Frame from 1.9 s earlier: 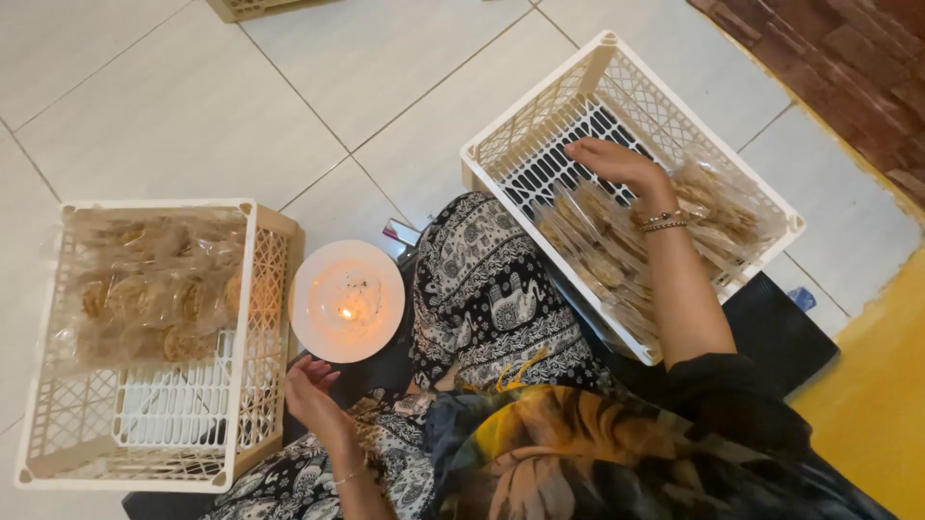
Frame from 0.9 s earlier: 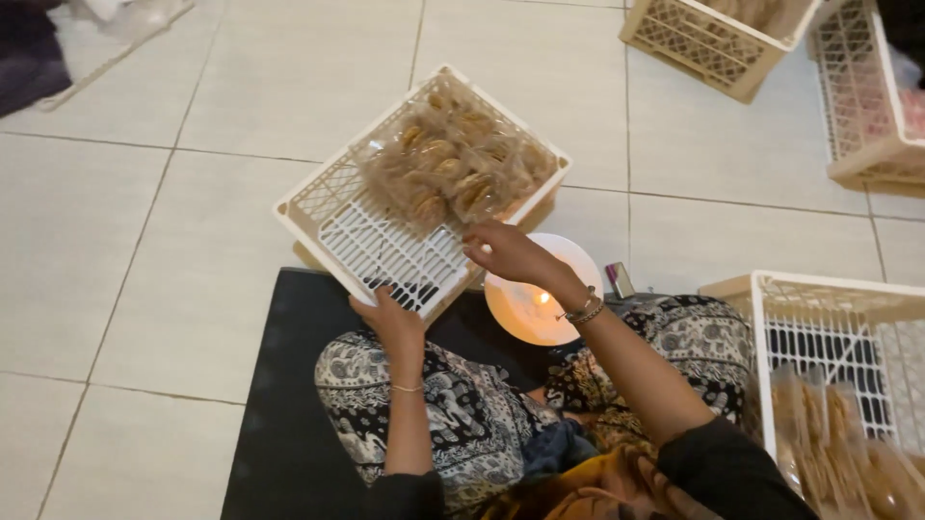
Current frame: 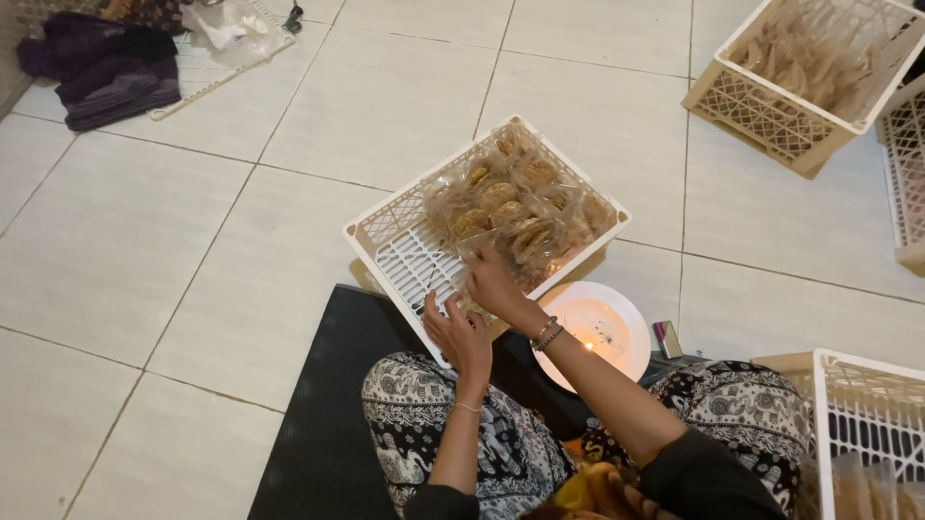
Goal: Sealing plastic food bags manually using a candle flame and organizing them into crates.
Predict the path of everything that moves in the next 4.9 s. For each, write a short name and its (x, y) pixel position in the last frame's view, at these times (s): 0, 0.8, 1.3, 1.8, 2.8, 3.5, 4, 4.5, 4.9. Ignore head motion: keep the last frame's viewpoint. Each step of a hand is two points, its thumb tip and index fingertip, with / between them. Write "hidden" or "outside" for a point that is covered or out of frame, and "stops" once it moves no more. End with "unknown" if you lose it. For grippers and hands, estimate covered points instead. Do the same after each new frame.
clear plastic bag of round crackers: (478, 269) (570, 343) (683, 413) (699, 419) (682, 414) (680, 437) (661, 419) (659, 410) (656, 406)
left hand: (465, 315)/(459, 299) (586, 361)/(565, 336) (684, 434)/(670, 400) (692, 445)/(671, 403) (674, 441)/(654, 400) (657, 458)/(652, 429) (663, 450)/(646, 404) (655, 439)/(639, 390) (656, 439)/(634, 384)
right hand: (467, 277)/(462, 264) (601, 322)/(594, 293) (769, 392)/(754, 381) (735, 412)/(736, 375) (748, 370)/(739, 383) (731, 403)/(728, 398) (722, 401)/(697, 379) (720, 396)/(738, 400) (726, 390)/(753, 400)

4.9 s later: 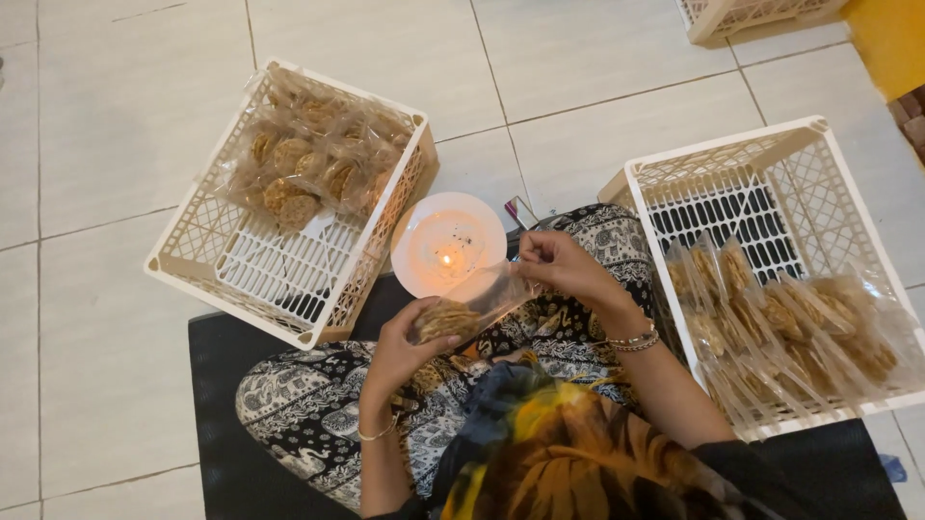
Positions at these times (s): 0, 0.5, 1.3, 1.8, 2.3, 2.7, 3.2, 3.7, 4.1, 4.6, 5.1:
clear plastic bag of round crackers: (462, 313) (451, 327) (458, 330) (436, 326) (435, 320) (433, 321) (433, 328) (433, 334) (433, 340) (438, 345) (446, 358)
left hand: (466, 345)/(446, 300) (457, 355)/(443, 313) (457, 368)/(452, 326) (446, 350)/(439, 315) (446, 339)/(436, 308) (438, 340)/(428, 307) (435, 346)/(434, 314) (431, 349)/(430, 314) (436, 357)/(434, 321) (446, 367)/(434, 325) (455, 379)/(437, 335)
right hand: (520, 269)/(538, 269) (490, 293)/(484, 281) (495, 290)/(485, 268) (508, 258)/(495, 244) (502, 261)/(485, 257) (498, 259)/(480, 255) (509, 249)/(505, 270) (501, 268)/(503, 283) (491, 292)/(499, 290) (483, 305)/(486, 278) (503, 270)/(499, 296)

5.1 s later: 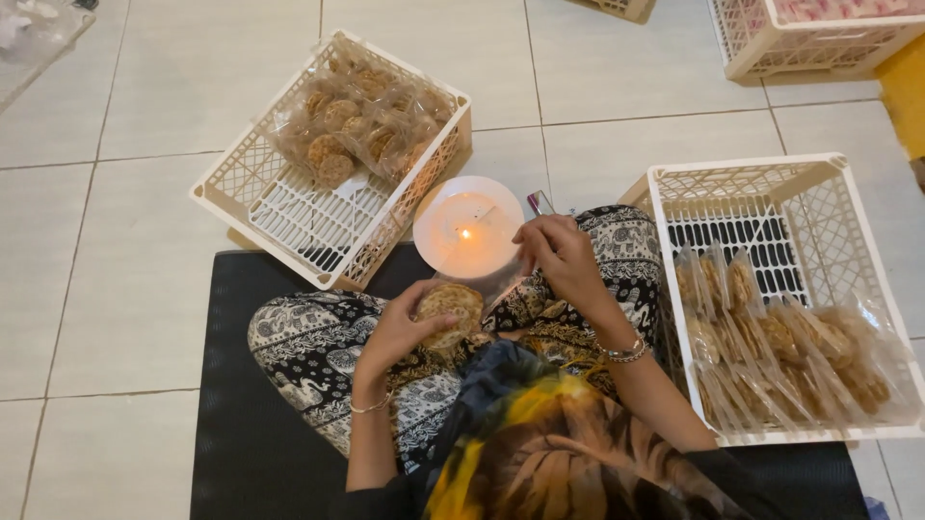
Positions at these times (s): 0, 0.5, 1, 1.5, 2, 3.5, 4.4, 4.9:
clear plastic bag of round crackers: (458, 303) (469, 315) (472, 296) (481, 288) (478, 295) (483, 293) (482, 286) (486, 284)
left hand: (463, 324)/(451, 286) (480, 333)/(470, 292) (445, 288)/(456, 255) (457, 296)/(450, 242) (470, 289)/(462, 254) (456, 300)/(452, 257) (469, 289)/(471, 301) (469, 290)/(481, 299)
right hand: (525, 227)/(518, 252) (511, 229)/(496, 232) (483, 349)/(465, 274) (489, 341)/(486, 260) (482, 347)/(473, 280) (487, 311)/(473, 275) (494, 279)/(484, 258) (489, 281)/(479, 270)

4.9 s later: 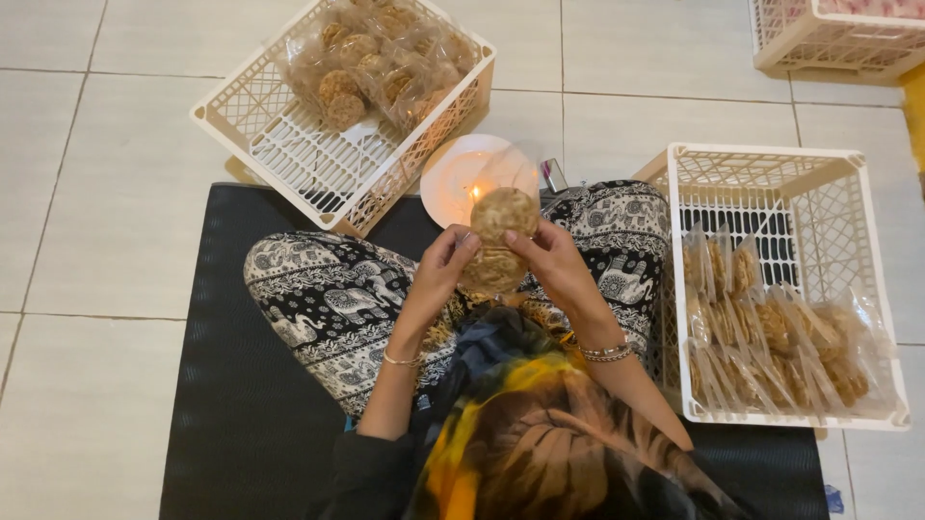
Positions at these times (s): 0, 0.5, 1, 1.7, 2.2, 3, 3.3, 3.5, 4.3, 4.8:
left hand: (483, 236)/(492, 248) (497, 248)/(484, 262) (504, 256)/(502, 242) (496, 257)/(483, 240) (500, 266)/(489, 241) (511, 250)/(487, 258) (507, 250)/(501, 246) (507, 254)/(497, 251) (500, 258)/(488, 244) (493, 251)/(491, 235)
right hand: (502, 232)/(492, 220) (495, 243)/(492, 226) (510, 226)/(512, 198) (508, 230)/(513, 194) (515, 225)/(510, 216) (518, 219)/(518, 201) (507, 224)/(512, 195) (501, 237)/(513, 201) (505, 228)/(513, 193) (510, 228)/(508, 199)

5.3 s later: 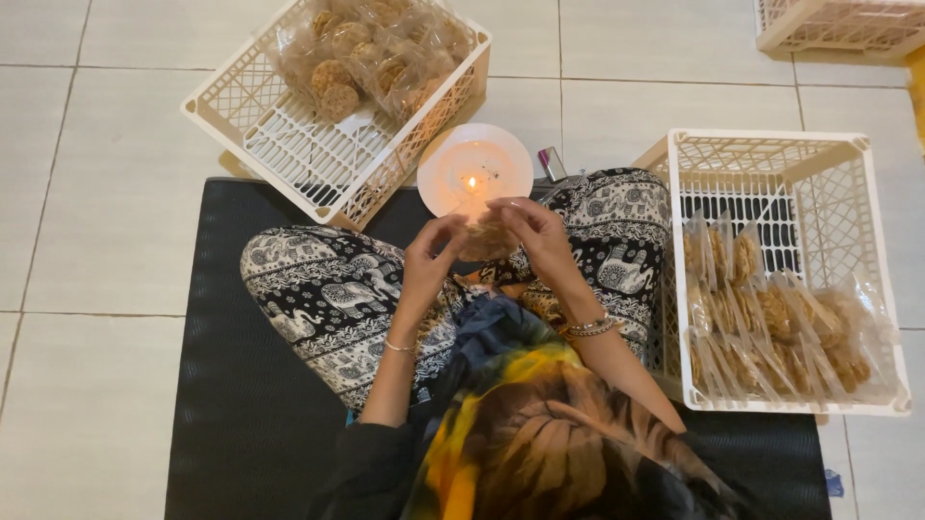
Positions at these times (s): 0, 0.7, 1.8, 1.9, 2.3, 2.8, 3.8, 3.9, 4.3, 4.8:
clear plastic bag of round crackers: (481, 235) (469, 242) (485, 243) (489, 244) (501, 252) (502, 253) (495, 248) stops
left hand: (468, 232)/(466, 212) (453, 226)/(453, 229) (464, 232)/(466, 233) (470, 234)/(470, 235) (482, 244)/(486, 244) (480, 240)/(485, 243) (467, 235)/(475, 237) (467, 238)/(475, 239) (476, 239)/(481, 240) (464, 233)/(470, 237)
right hand: (501, 210)/(488, 201) (496, 217)/(493, 214) (518, 232)/(515, 234) (523, 235)/(524, 237) (535, 243)/(535, 251) (535, 255)/(536, 262) (526, 247)/(537, 252) (529, 240)/(531, 246) (532, 240)/(539, 242) (530, 232)/(523, 229)

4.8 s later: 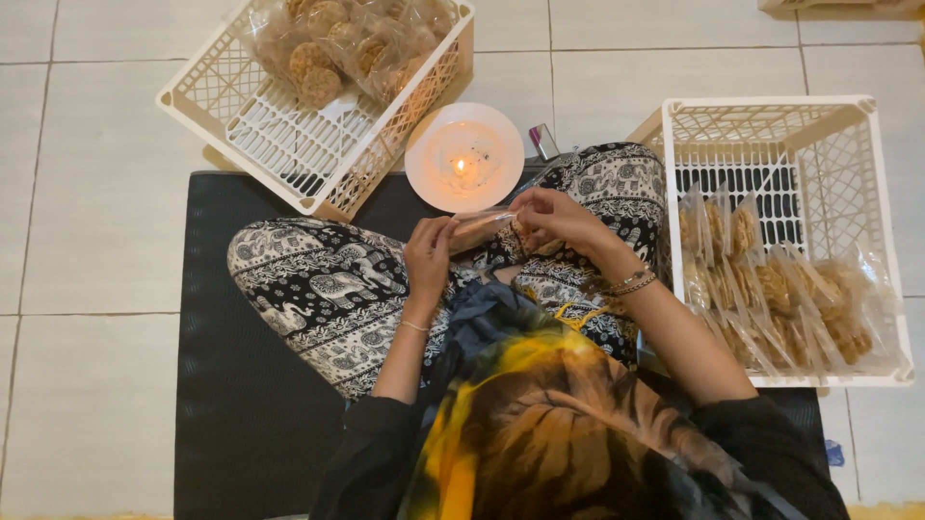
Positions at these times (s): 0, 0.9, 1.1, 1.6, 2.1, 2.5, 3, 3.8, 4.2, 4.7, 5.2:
clear plastic bag of round crackers: (480, 230) (466, 231) (465, 233) (459, 233) (463, 237) (465, 237) (460, 234) (457, 231) (460, 231) (476, 230) (481, 229)
left hand: (450, 220)/(457, 223) (436, 210)/(441, 212) (436, 212)/(443, 214) (431, 211)/(433, 211) (431, 210)/(433, 212) (428, 211)/(432, 212) (422, 213)/(416, 207) (431, 221)/(432, 217) (432, 220)/(434, 216) (469, 214)/(465, 221) (476, 211)/(469, 229)
right hand: (518, 216)/(512, 213) (500, 201)/(497, 212) (502, 194)/(497, 205) (492, 204)/(492, 207) (497, 200)/(494, 200) (506, 199)/(513, 183) (487, 213)/(484, 193) (486, 211)/(486, 207) stops

